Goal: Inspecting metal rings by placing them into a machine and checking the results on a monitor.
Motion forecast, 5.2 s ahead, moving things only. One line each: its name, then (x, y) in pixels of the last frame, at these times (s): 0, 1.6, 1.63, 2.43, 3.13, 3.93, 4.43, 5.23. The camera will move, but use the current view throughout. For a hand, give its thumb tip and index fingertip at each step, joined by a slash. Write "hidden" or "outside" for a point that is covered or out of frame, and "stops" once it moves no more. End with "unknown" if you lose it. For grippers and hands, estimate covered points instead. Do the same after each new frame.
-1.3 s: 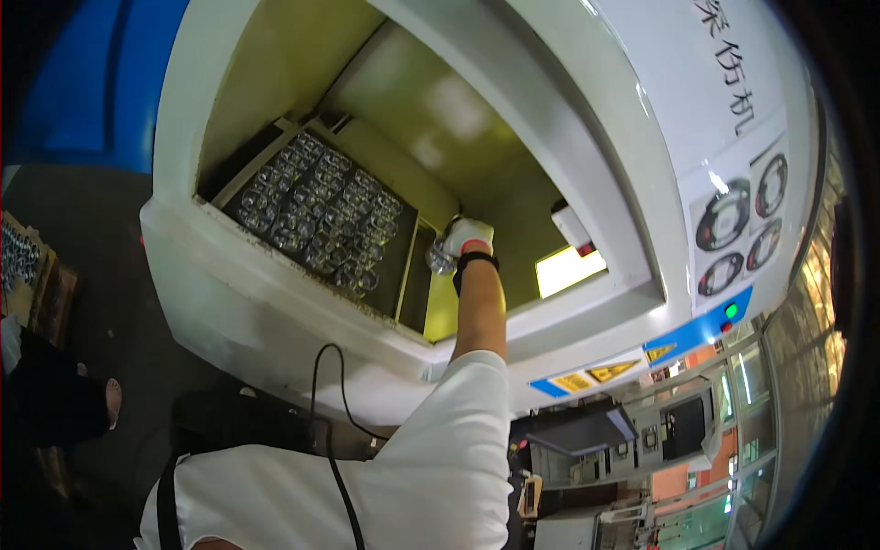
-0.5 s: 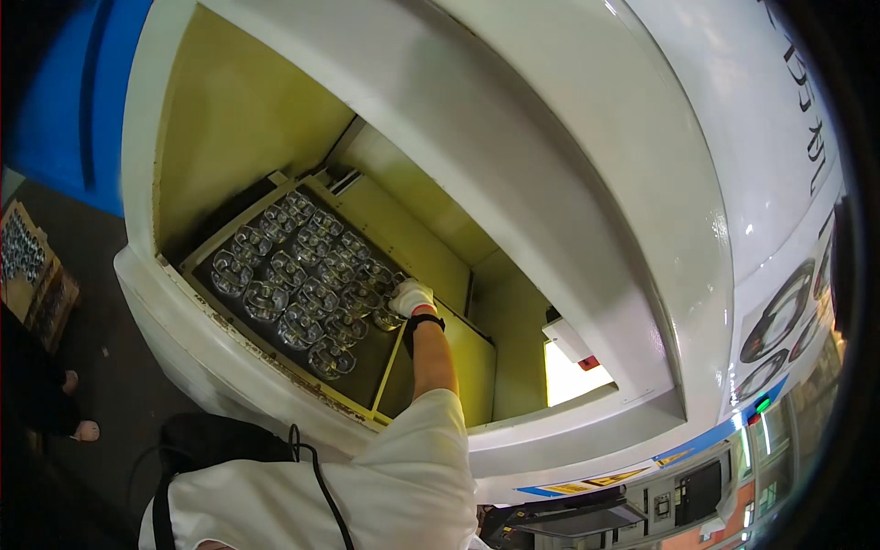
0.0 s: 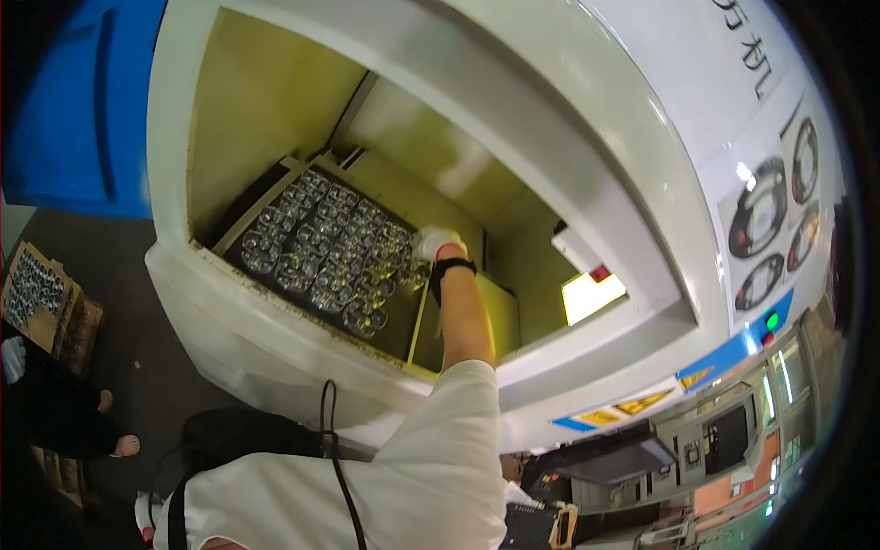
left hand: (167, 480)/(161, 475) (404, 320)/(406, 310) (404, 320)/(405, 310) (432, 540)/(447, 549) outside unknown
right hand: (416, 252)/(419, 245) outside outside outside unknown

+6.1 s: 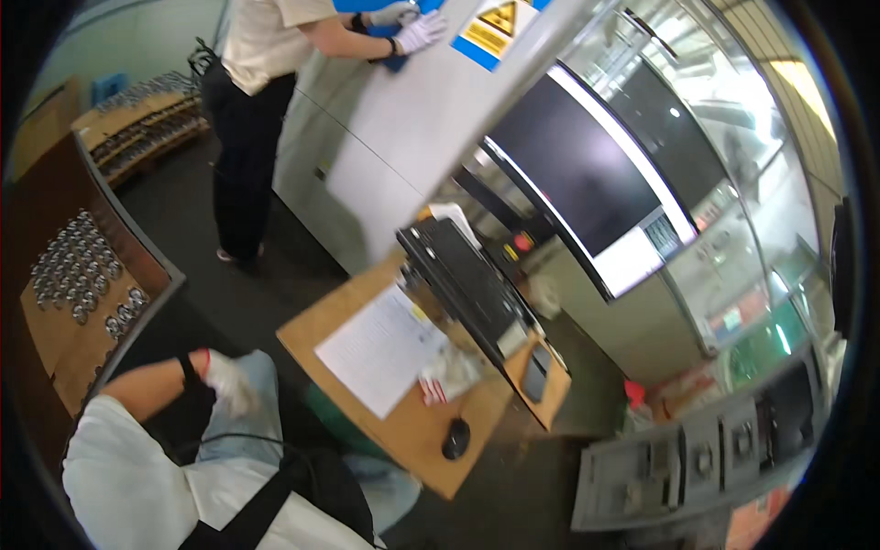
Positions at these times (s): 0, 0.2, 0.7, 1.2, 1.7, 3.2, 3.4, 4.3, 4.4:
left hand: (246, 416)/(255, 413) (356, 348)/(382, 305) (335, 338)/(335, 303) (331, 341)/(333, 323) (326, 339)/(329, 320) (333, 333)/(332, 307) (332, 315)/(330, 277) unknown
right hand: (357, 482)/(359, 487) (354, 528)/(356, 532) (463, 485)/(483, 479) (441, 444)/(468, 433) (443, 441)/(459, 426) (446, 441)/(466, 428) stops

